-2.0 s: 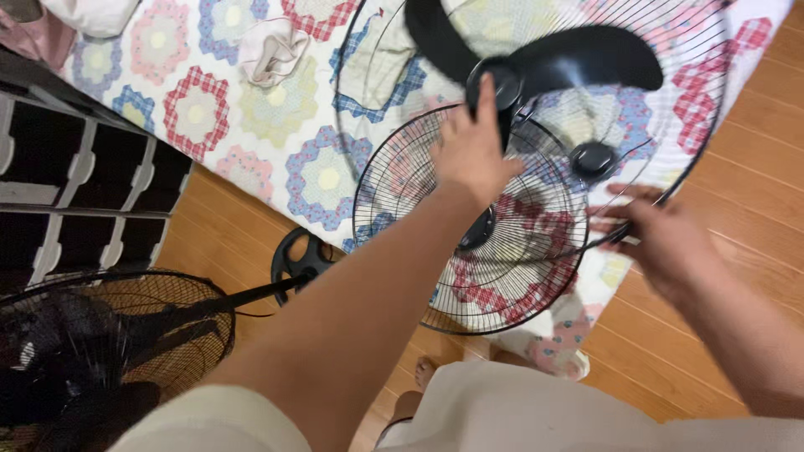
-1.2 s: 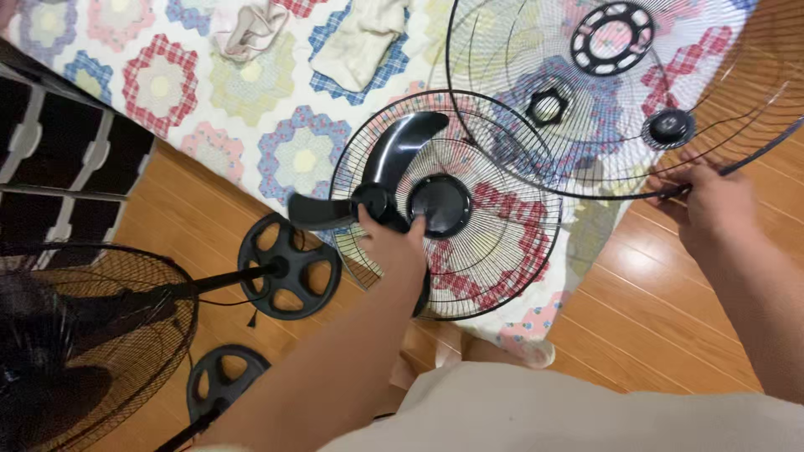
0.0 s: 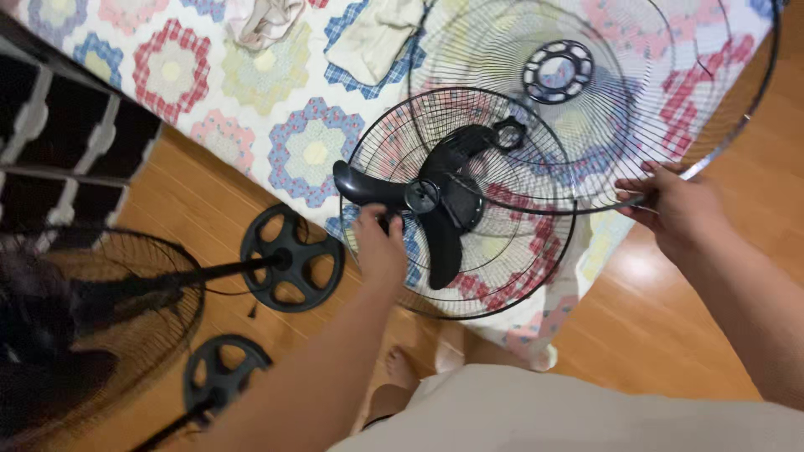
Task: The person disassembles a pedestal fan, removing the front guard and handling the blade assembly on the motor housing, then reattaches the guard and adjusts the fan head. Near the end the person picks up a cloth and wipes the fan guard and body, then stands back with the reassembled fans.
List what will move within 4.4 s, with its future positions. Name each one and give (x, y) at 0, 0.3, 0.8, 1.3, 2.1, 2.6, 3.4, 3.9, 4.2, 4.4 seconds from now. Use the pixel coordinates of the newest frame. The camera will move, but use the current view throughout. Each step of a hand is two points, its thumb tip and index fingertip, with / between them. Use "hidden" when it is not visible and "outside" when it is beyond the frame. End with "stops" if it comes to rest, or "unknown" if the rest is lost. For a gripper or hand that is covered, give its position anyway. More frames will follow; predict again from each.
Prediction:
rear wire fan guard with open hub: (559, 72) (578, 40) (353, 70) (103, 396) outside outside outside outside outside outside
round black blade cap: (387, 222) (401, 247) (401, 247) hidden hidden hidden hidden hidden hidden hidden
black lobed guard lock nut: (507, 134) (507, 134) (507, 134) (232, 413) (84, 369) outside (39, 434) (62, 423) (84, 421) (61, 430)
left hand: (398, 216)/(382, 205) (382, 157)/(377, 156) (150, 204)/(203, 175) outside outside outside outside outside outside outside
right hand: (651, 171)/(644, 164) (722, 141)/(710, 133) outside outside outside/(10, 370) outside outside/(44, 445) outside/(65, 439) outside/(79, 435) outside/(60, 442)

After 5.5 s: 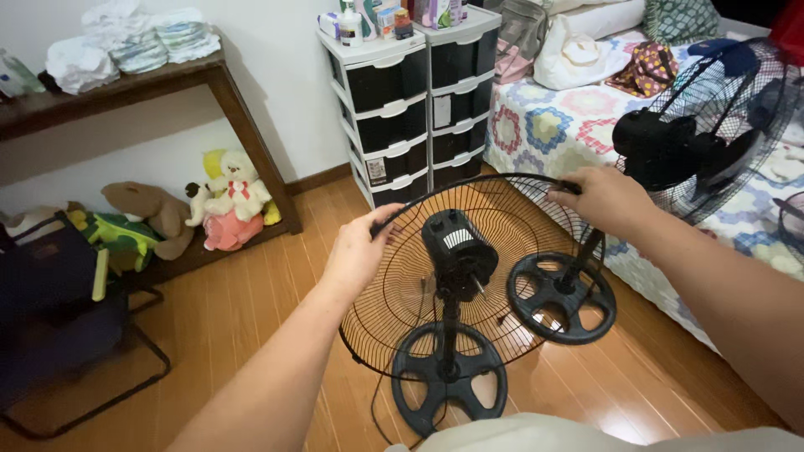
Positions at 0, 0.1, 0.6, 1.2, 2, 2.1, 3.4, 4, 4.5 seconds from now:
rear wire fan guard with open hub: (467, 272) (466, 270) (468, 266) (467, 262) (475, 262) (476, 261) (478, 255) stops
black lobed guard lock nut: (572, 188) (570, 186) (567, 178) (582, 290) (498, 305) (497, 295) (491, 274) stops
left hand: (390, 227)/(401, 207) (389, 225)/(399, 205) (393, 221)/(400, 203) (396, 226)/(405, 200) (412, 226)/(419, 200) stops
right hand: (549, 200)/(558, 188) (547, 198)/(557, 186) (548, 188)/(557, 178) (580, 257)/(576, 268) (514, 288)/(503, 288) (507, 271)/(500, 276) (487, 265)/(504, 275) (473, 275)/(501, 266) (471, 281)/(499, 270)

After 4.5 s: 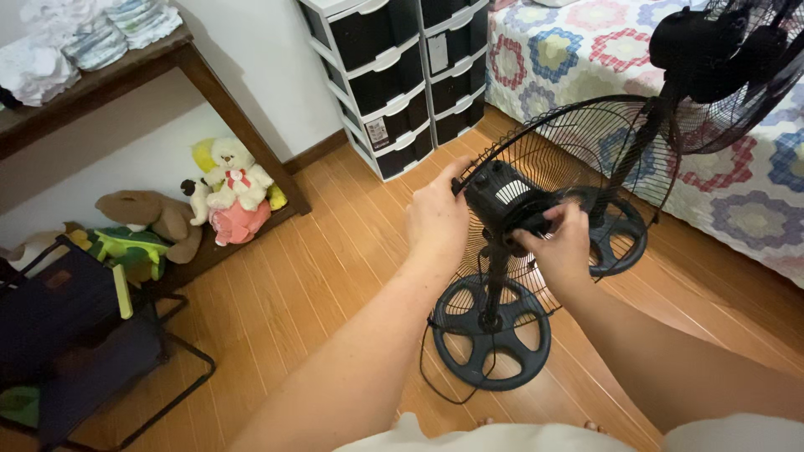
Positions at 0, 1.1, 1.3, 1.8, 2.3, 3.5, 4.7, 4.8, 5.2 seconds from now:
right hand: (520, 236)/(550, 219) (550, 210)/(555, 225) (520, 231)/(554, 216) (520, 235)/(550, 215) (518, 247)/(542, 214) (553, 215)/(529, 234) (542, 210)/(533, 218) (544, 209)/(531, 217) (516, 235)/(547, 217)

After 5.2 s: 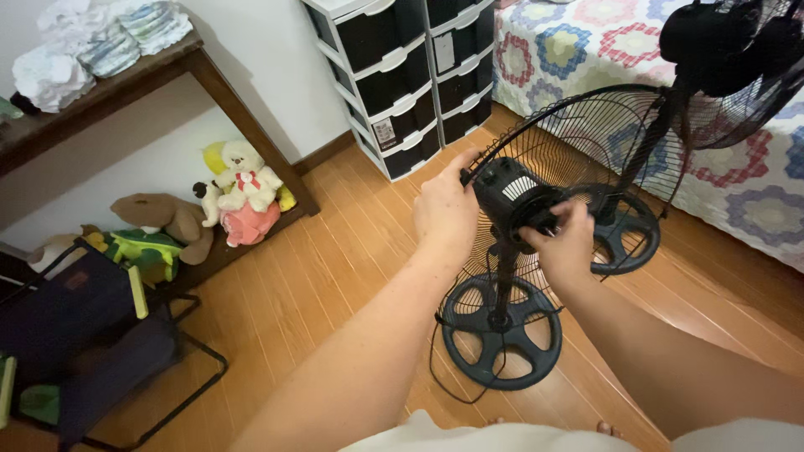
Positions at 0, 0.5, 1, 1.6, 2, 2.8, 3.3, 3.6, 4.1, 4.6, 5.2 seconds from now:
right hand: (525, 233)/(556, 215) (536, 246)/(536, 216) (547, 209)/(550, 220) (523, 226)/(558, 213) (532, 245)/(548, 213) (531, 219)/(557, 215) (519, 223)/(550, 208) (549, 206)/(544, 215) (526, 231)/(558, 215) (547, 209)/(558, 213) (555, 206)/(551, 213)

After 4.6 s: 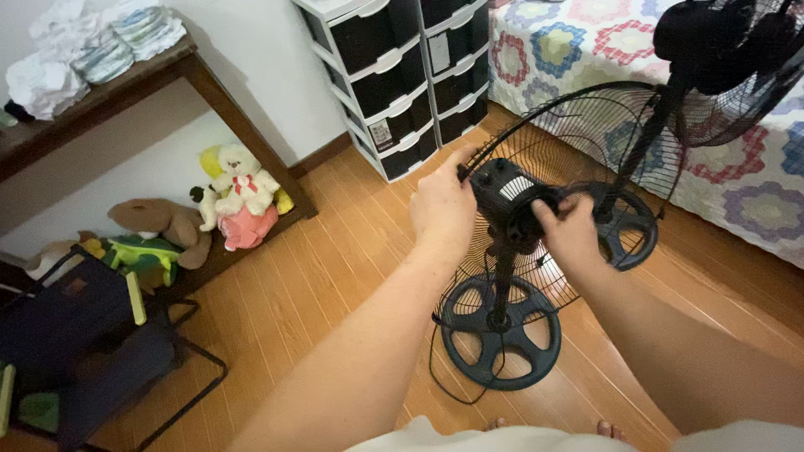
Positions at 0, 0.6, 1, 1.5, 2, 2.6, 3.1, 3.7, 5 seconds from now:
rear wire fan guard with open hub: (544, 200) (545, 198) (543, 196) (538, 198) (543, 202) (538, 199) (542, 205) (538, 205) (475, 235)
left hand: (469, 177)/(470, 146) (469, 176)/(468, 146) (468, 176)/(471, 145) (467, 173)/(466, 145) (466, 175)/(472, 146) (471, 173)/(470, 145) (461, 183)/(466, 153) (458, 183)/(464, 154) (782, 149)/outside
right hand: (543, 208)/(555, 212) (551, 205)/(547, 212) (521, 228)/(552, 203) (551, 202)/(536, 220) (521, 227)/(558, 207) (547, 204)/(531, 222) (528, 212)/(560, 206) (532, 205)/(546, 214) outside

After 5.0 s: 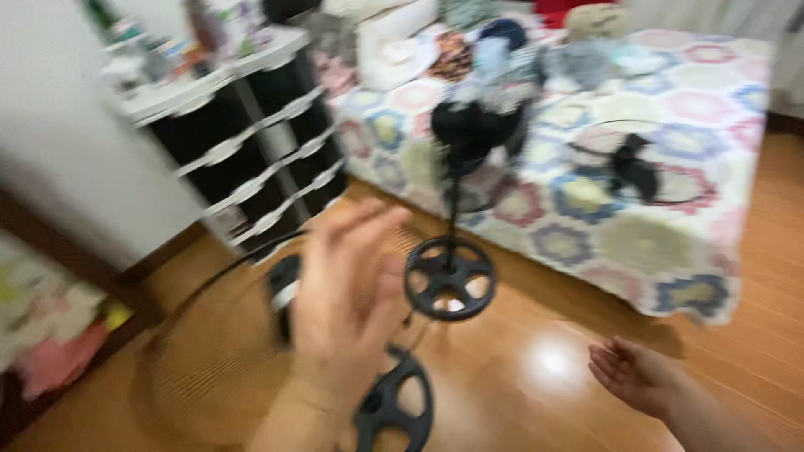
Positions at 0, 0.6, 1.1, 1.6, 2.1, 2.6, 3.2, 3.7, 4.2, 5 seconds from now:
black three-blade fan propeller: (631, 166) (631, 166) (631, 166) (622, 165) (730, 59) (739, 93) (507, 332) (392, 410) (333, 393) (312, 372)
left hand: (393, 266)/(393, 216) (667, 227)/(669, 221) (619, 165)/(618, 163) (615, 173)/(616, 173) (711, 85)/(677, 72) (694, 107)/(680, 100) (458, 330)/(458, 319) (315, 341)/(325, 339) (372, 315)/(382, 323) (387, 317)/(393, 318)
right hand: (616, 339)/(609, 346) (698, 226)/(695, 228) (656, 200)/(655, 199) (639, 202)/(639, 203) (665, 149)/(651, 143) (643, 178)/(625, 179) (501, 317)/(464, 330) (393, 377)/(373, 380) (394, 363)/(382, 364) (394, 341)/(391, 342)

